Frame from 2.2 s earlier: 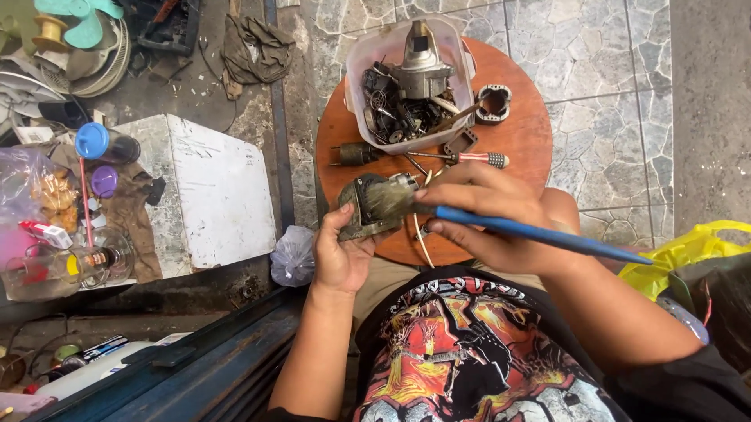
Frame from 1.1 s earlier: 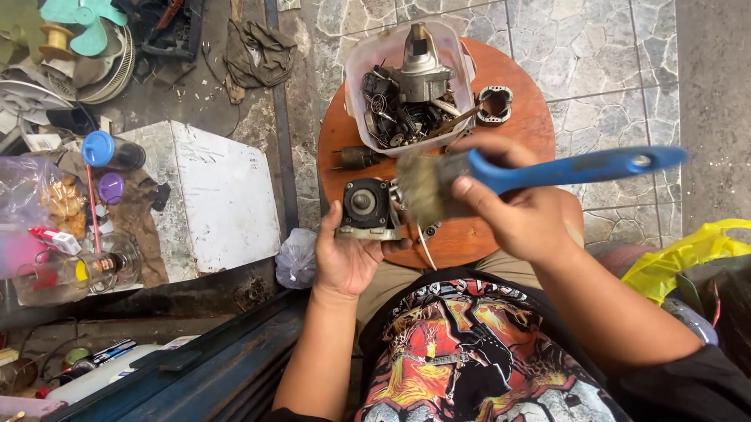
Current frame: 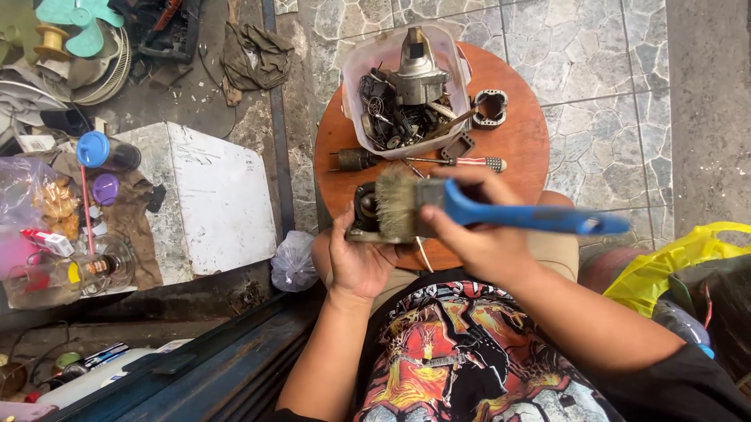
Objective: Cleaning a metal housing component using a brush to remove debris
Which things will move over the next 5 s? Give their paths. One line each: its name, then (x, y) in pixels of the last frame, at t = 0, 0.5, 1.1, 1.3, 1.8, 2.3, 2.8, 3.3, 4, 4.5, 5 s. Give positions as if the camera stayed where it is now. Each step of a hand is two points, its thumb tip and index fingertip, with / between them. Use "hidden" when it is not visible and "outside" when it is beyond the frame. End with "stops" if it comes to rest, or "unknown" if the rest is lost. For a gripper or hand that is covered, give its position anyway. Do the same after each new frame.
blue-handled paintbrush: (493, 216) (503, 215) (490, 215) (478, 265) (492, 254) (476, 242) (536, 200) (481, 240) (463, 268) (474, 240) (490, 220)
gray metal housing with shaft: (371, 216) (383, 222) (374, 222) (376, 222) (378, 224) (386, 227) (378, 211) (386, 208) (383, 204) (381, 210) (371, 209)
left hand: (347, 208)/(381, 198) (357, 207)/(397, 206) (349, 197)/(392, 205) (350, 204)/(389, 208) (356, 202)/(399, 209) (358, 206)/(400, 211) (348, 194)/(397, 187) (352, 185)/(393, 181) (357, 203)/(372, 193) (355, 196)/(368, 182) (329, 198)/(360, 176)
right hand: (422, 209)/(436, 171) (445, 190)/(456, 161) (442, 196)/(440, 167) (420, 249)/(412, 223) (422, 247)/(418, 211) (426, 227)/(421, 201) (472, 176)/(484, 139) (427, 216)/(418, 194) (403, 241)/(392, 217) (432, 223)/(414, 200) (442, 209)/(430, 193)

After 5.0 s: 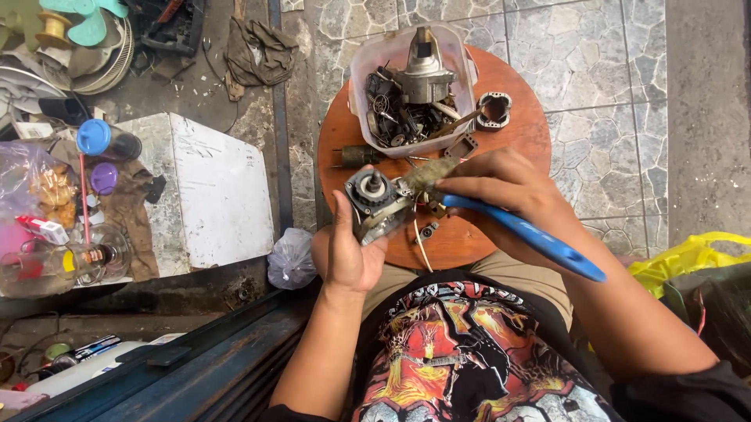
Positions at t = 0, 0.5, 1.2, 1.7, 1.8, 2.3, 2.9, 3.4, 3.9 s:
blue-handled paintbrush: (499, 216) (470, 249) (458, 217) (462, 183) (501, 154) (533, 141) (509, 156) (491, 227) (504, 218)
gray metal housing with shaft: (378, 204) (384, 210) (392, 209) (393, 208) (396, 211) (379, 208) (385, 204) (395, 219) (397, 217)
left hand: (337, 191)/(368, 171) (349, 199)/(372, 174) (366, 201)/(380, 171) (371, 201)/(379, 170) (369, 202)/(378, 172) (361, 200)/(377, 185) (357, 197)/(382, 187) (430, 239)/(389, 189) (430, 237)/(386, 190)
right hand: (452, 204)/(441, 187) (435, 237)/(417, 224) (420, 230)/(414, 204) (417, 204)/(409, 181) (434, 159)/(433, 128) (479, 149)/(484, 113) (453, 175)/(461, 134) (427, 220)/(417, 203) (439, 217)/(428, 197)

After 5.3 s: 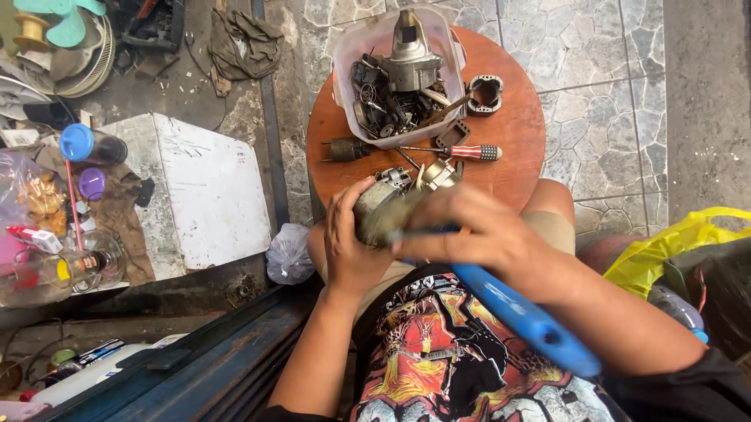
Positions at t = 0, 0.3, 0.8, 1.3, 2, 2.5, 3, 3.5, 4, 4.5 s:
blue-handled paintbrush: (475, 275) (506, 193) (490, 202) (456, 246) (463, 220) (495, 201) (487, 240) (466, 224) (469, 241) (482, 222)
left hand: (412, 238)/(369, 182) (407, 230)/(355, 175) (391, 234)/(365, 178) (416, 236)/(373, 177) (413, 228)/(365, 175) (406, 228)/(367, 178) (411, 241)/(368, 181) (421, 245)/(379, 183) (418, 243)/(385, 188) (410, 233)/(371, 183)
right hand: (448, 284)/(397, 253) (452, 193)/(445, 167) (452, 204)/(427, 186) (419, 246)/(397, 233) (446, 227)/(420, 207) (468, 200)/(443, 186) (456, 244)/(419, 227) (422, 217)/(404, 206) (436, 268)/(404, 225) (433, 221)/(413, 212)

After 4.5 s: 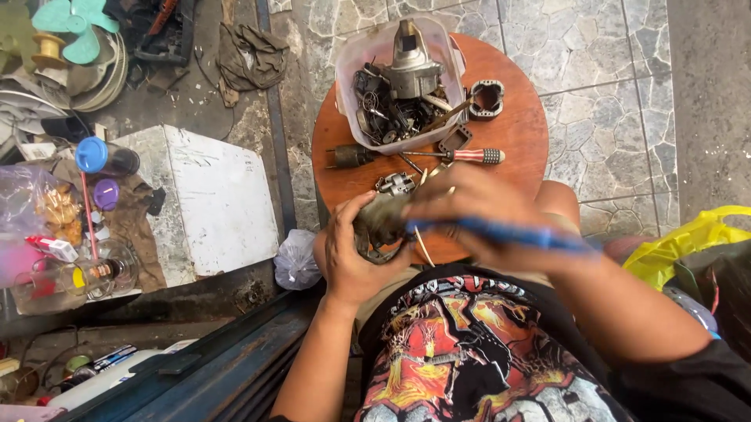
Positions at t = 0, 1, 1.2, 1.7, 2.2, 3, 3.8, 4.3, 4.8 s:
blue-handled paintbrush: (475, 226) (441, 265) (437, 263) (455, 234) (465, 193) (463, 251) (488, 190) (526, 182) (490, 251)
gray metal housing with shaft: (380, 230) (374, 219) (379, 219) (381, 215) (391, 224) (390, 233) (381, 238) (392, 234) (388, 251)
left hand: (409, 239)/(369, 191) (400, 234)/(364, 186) (406, 241)/(365, 191) (413, 229)/(371, 185) (425, 254)/(382, 193) (421, 253)/(391, 198) (415, 255)/(370, 208) (376, 234)/(372, 206) (358, 238)/(370, 230)
right hand: (427, 226)/(407, 218) (413, 241)/(395, 240) (414, 258)/(392, 237) (419, 239)/(408, 227) (427, 203)/(417, 189) (413, 253)/(391, 243) (460, 203)/(451, 182) (463, 185)/(491, 169) (435, 239)/(453, 213)

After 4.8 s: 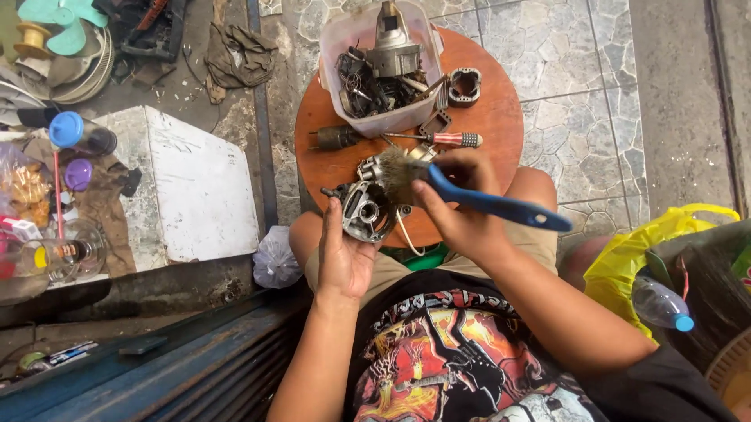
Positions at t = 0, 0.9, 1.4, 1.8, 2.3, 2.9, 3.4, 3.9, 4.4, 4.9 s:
blue-handled paintbrush: (464, 198) (536, 398) (372, 288) (512, 159) (511, 175) (490, 175) (505, 198) (511, 201) (447, 238) (462, 217)
gray metal housing with shaft: (365, 211) (364, 232) (353, 218) (340, 222) (334, 227) (341, 252) (366, 238) (369, 223) (365, 217) (374, 207)
left hand: (334, 195)/(347, 191) (340, 230)/(344, 221) (333, 217)/(330, 197) (309, 220)/(310, 211) (299, 222)/(304, 212) (309, 248)/(309, 234) (333, 223)/(351, 211) (327, 203)/(361, 195) (343, 211)/(336, 195) (358, 204)/(352, 180)
right hand: (410, 188)/(427, 160) (512, 353)/(483, 307) (413, 250)/(431, 272) (485, 142)/(469, 141) (477, 175)/(483, 157) (465, 180)/(469, 161) (476, 203)/(481, 177) (464, 211)/(486, 161) (409, 224)/(413, 199) (420, 202)/(413, 181)

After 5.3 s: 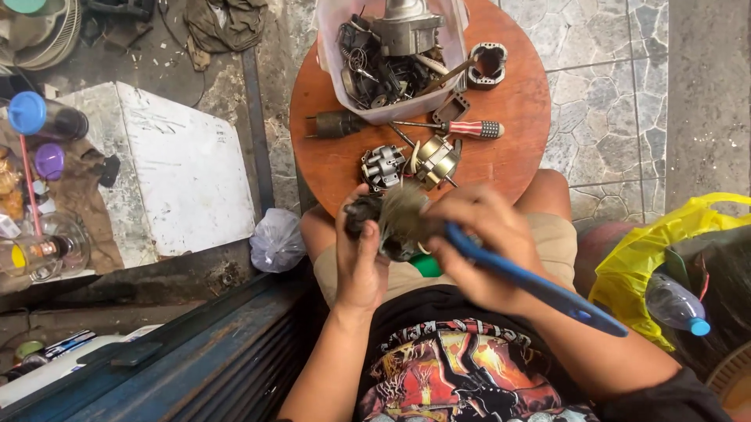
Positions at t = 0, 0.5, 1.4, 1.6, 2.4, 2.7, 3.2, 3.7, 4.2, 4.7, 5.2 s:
blue-handled paintbrush: (493, 264) (465, 278) (470, 303) (478, 292) (500, 273) (503, 262) (491, 277) (498, 272) (485, 259) (510, 234) (487, 248)
gray metal housing with shaft: (381, 229) (368, 217) (391, 226) (392, 231) (402, 239) (404, 227) (398, 217) (396, 220) (402, 225) (400, 225) (390, 222)
left hand: (364, 223)/(362, 190) (337, 206)/(347, 181) (364, 203)/(370, 186) (367, 209)/(376, 193) (371, 213)/(380, 195) (375, 208)/(378, 182) (361, 191)/(375, 173) (362, 196)/(380, 180) (368, 196)/(381, 181) (364, 201)/(376, 190) (361, 198)/(374, 183)
right hand: (434, 241)/(426, 217) (426, 262)/(408, 246) (422, 274)/(405, 261) (429, 260)/(416, 245) (447, 256)/(432, 228) (452, 250)/(436, 223) (444, 261)/(423, 238) (444, 251)/(422, 231) (443, 243)/(431, 213) (436, 230)/(436, 195) (428, 239)/(423, 211)

